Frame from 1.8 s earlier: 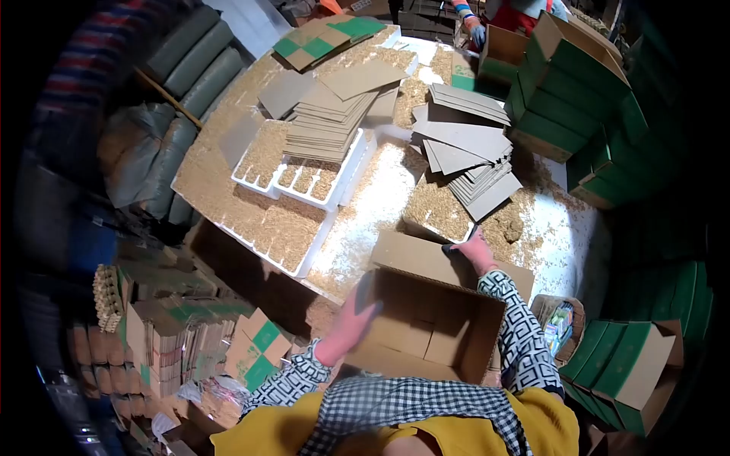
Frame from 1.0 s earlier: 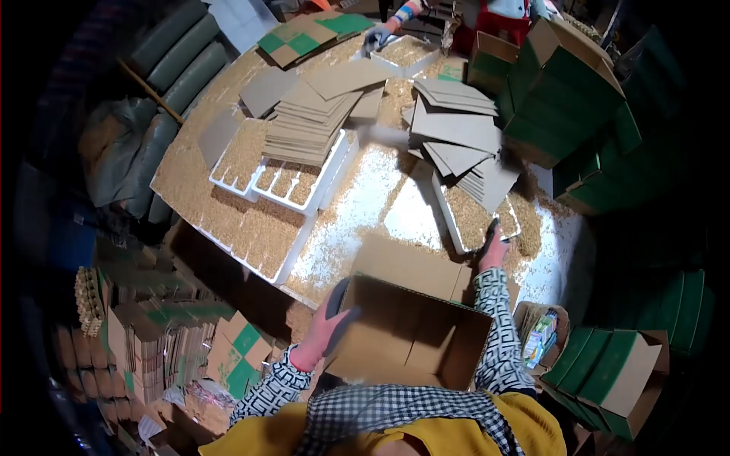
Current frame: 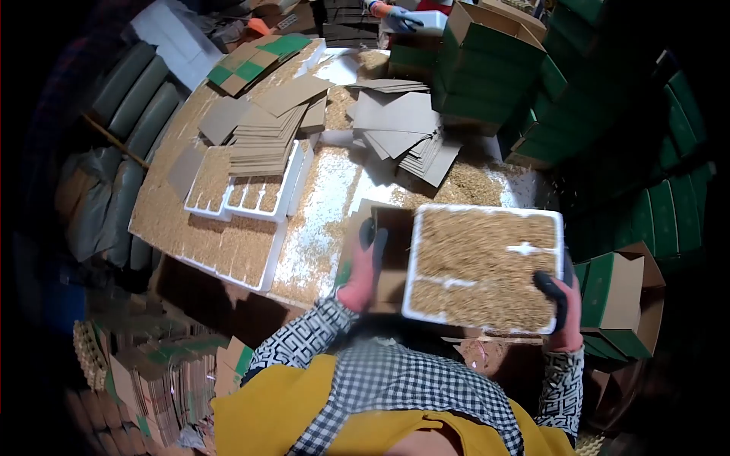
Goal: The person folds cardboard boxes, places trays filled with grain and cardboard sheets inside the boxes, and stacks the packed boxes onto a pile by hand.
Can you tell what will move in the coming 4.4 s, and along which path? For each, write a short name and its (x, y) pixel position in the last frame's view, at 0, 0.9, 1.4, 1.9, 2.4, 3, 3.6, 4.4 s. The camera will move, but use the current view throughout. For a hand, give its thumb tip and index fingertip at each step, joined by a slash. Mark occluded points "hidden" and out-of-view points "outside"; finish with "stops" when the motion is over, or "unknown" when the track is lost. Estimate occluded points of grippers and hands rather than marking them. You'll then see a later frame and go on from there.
green and brown cardboard box: (390, 260) (428, 280) (428, 280) (428, 280) (428, 280) (397, 273) (658, 286) (651, 292)
white foam tray of grain: (485, 269) (422, 280) (422, 280) (422, 280) hidden hidden hidden hidden
cardboard sheet: (394, 117) (422, 115) (358, 167) (410, 242) (426, 247) (391, 290) (683, 316) hidden
left hand: (381, 234)/(377, 222) (385, 137)/(388, 126) (299, 240)/(304, 222) (328, 287)/(333, 268) (346, 284)/(344, 264) (359, 283)/(326, 250) (563, 298)/(564, 268) (539, 298)/(547, 267)
right hand: (546, 277)/(548, 251) (512, 291)/(531, 275) (540, 290)/(545, 283) (524, 293)/(530, 281) (460, 252)/(457, 237) (443, 277)/(440, 253) (676, 369)/(690, 346) (672, 370)/(679, 365)

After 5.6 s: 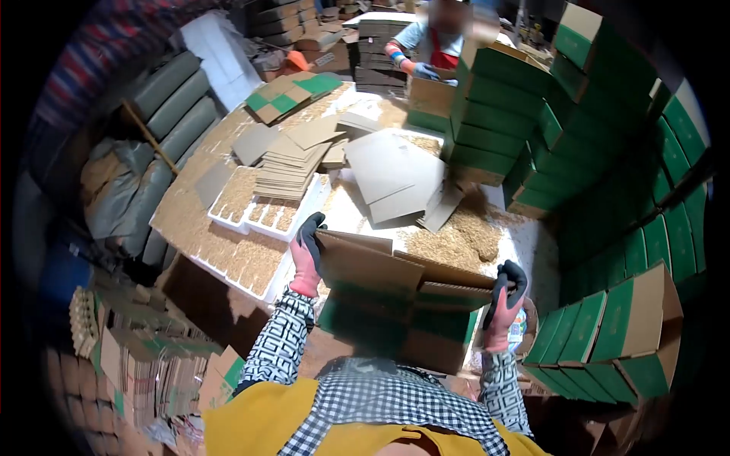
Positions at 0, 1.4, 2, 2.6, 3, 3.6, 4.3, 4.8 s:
white foam tray of grain: (283, 211) (283, 211) (286, 204) (423, 252) (399, 294) (391, 296) hidden hidden
cardboard sheet: hidden hidden hidden (375, 164) (375, 164) (361, 158) (411, 274) (409, 296)
left hand: (312, 225)/(319, 215) (318, 248)/(316, 245) (275, 215)/(285, 216) (344, 246)/(352, 235) (327, 228)/(334, 230) (328, 178)/(328, 173) (364, 314)/(377, 302) (359, 283)/(351, 257)
right hand: (504, 279)/(513, 266) (445, 270)/(465, 247) (426, 273)/(438, 244) (465, 272)/(478, 254) (426, 305)/(452, 285) (509, 341)/(521, 332) (410, 305)/(412, 293) (428, 295)/(447, 275)

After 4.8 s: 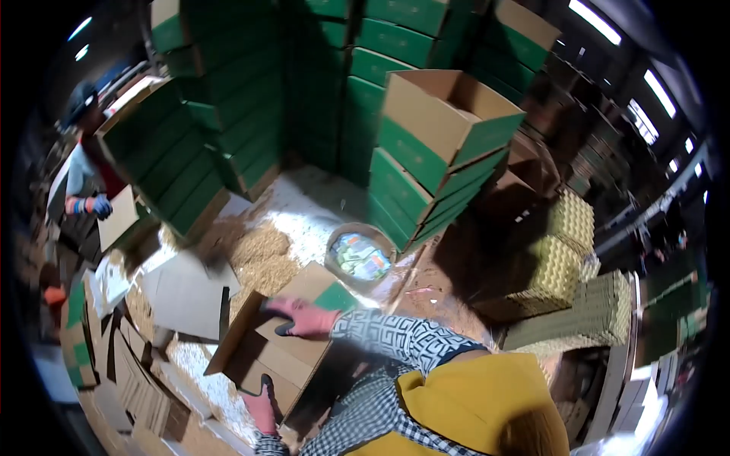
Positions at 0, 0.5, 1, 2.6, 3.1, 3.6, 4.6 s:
green and brown cardboard box: (279, 359) (379, 134) (449, 86) hidden hidden hidden hidden
green and brown cardboard box: (319, 291) (319, 291) (319, 291) hidden hidden hidden (277, 357)
white foam tray of grain: outside outside outside outside outside outside (182, 399)
cardboard sheet: (282, 359) (435, 123) hidden hidden hidden hidden hidden
left hand: (261, 388)/(234, 384) (302, 263)/(287, 233) (461, 173)/(449, 146) unknown
right hand: (290, 335)/(277, 307) (520, 133)/(507, 94) (511, 97)/(504, 90) unknown

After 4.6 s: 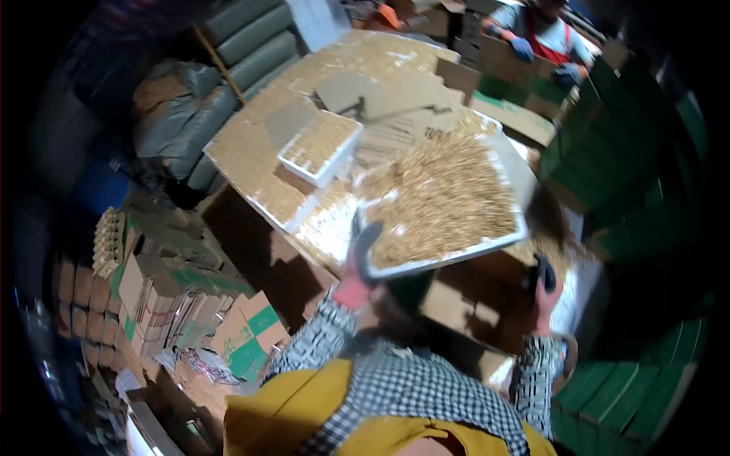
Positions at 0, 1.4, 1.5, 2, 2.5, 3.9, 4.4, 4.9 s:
white foam tray of grain: (439, 205) (459, 296) (459, 296) hidden hidden hidden hidden hidden
cardboard sheet: hidden (456, 166) (455, 168) (508, 291) (486, 300) hidden hidden hidden
left hand: (377, 232)/(381, 215) (435, 175)/(436, 166) (426, 179)/(429, 168) (465, 315)/(483, 308) (431, 285)/(441, 271) (660, 379)/(675, 369) unknown
right hand: (540, 279)/(545, 259) (552, 367)/(564, 367) (549, 375)/(557, 372) (543, 333)/(546, 318) (524, 304)/(528, 284) unknown

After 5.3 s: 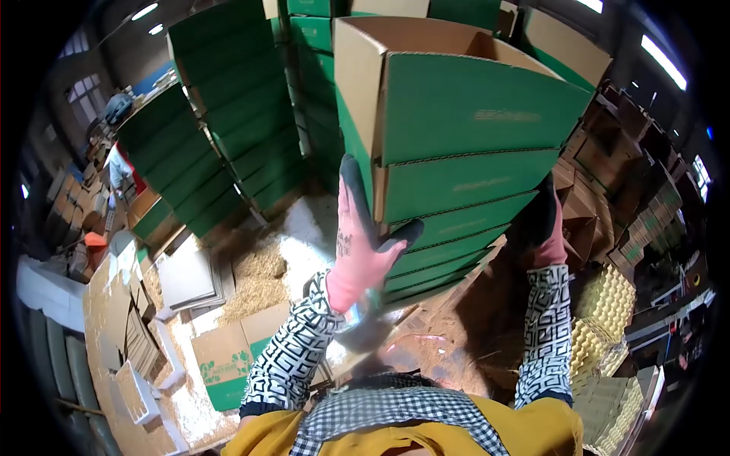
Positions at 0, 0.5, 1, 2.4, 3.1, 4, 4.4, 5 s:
green and brown cardboard box: (245, 359) (247, 356) (209, 370) (221, 371) (211, 365) (215, 392) (217, 389) (219, 379)
white foam tray of grain: (135, 393) (135, 393) (135, 393) (135, 393) (135, 407) (214, 382) (215, 392) (217, 378)
cardboard sheet: (186, 277) (186, 277) (186, 277) (186, 277) (186, 277) (186, 277) (188, 277) (141, 301)
left hand: (410, 231)/(348, 168) (199, 358)/(181, 362) (157, 370)/(164, 366) (191, 384)/(181, 375) (142, 430)/(141, 423) (188, 388)/(185, 380) (166, 300)/(153, 302) (137, 335)/(133, 330)
right hand: (542, 186)/(541, 166) (297, 348)/(299, 326) (261, 319)/(269, 307) (230, 330)/(223, 311) (215, 335)/(201, 313) (218, 377)/(228, 346) (224, 375)/(224, 350) (345, 302)/(343, 290)

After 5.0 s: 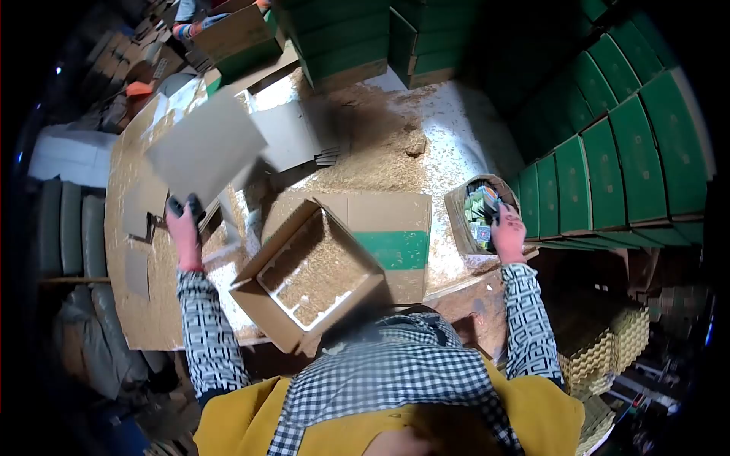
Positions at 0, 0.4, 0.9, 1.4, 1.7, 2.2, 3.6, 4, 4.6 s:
green and brown cardboard box: (605, 177) (605, 177) (605, 177) (605, 177) (605, 177) (605, 177) (635, 178) (639, 177) (644, 176)
green and brown cardboard box: (641, 162) (641, 162) (641, 162) (641, 162) (641, 162) (641, 162) (666, 110) (671, 133) (674, 161)
cardboard sheet: (208, 148) (203, 262) (296, 274) (313, 285) (310, 275) hidden hidden hidden hidden
stack of green boxes: (553, 194) (553, 194) (553, 194) (553, 194) (553, 194) (553, 194) (591, 223) (595, 214) (600, 202)
small colorful card: (488, 205) (410, 264) hidden hidden hidden hidden hidden hidden hidden
left hand: (190, 200)/(184, 192) (210, 328)/(200, 317) (296, 335)/(284, 316) (294, 299)/(268, 289) (268, 276)/(256, 265) unknown
right hand: (495, 221)/(498, 207) (421, 260)/(416, 243) (319, 289)/(298, 276) (330, 266)/(325, 239) (328, 255)/(352, 198) unknown

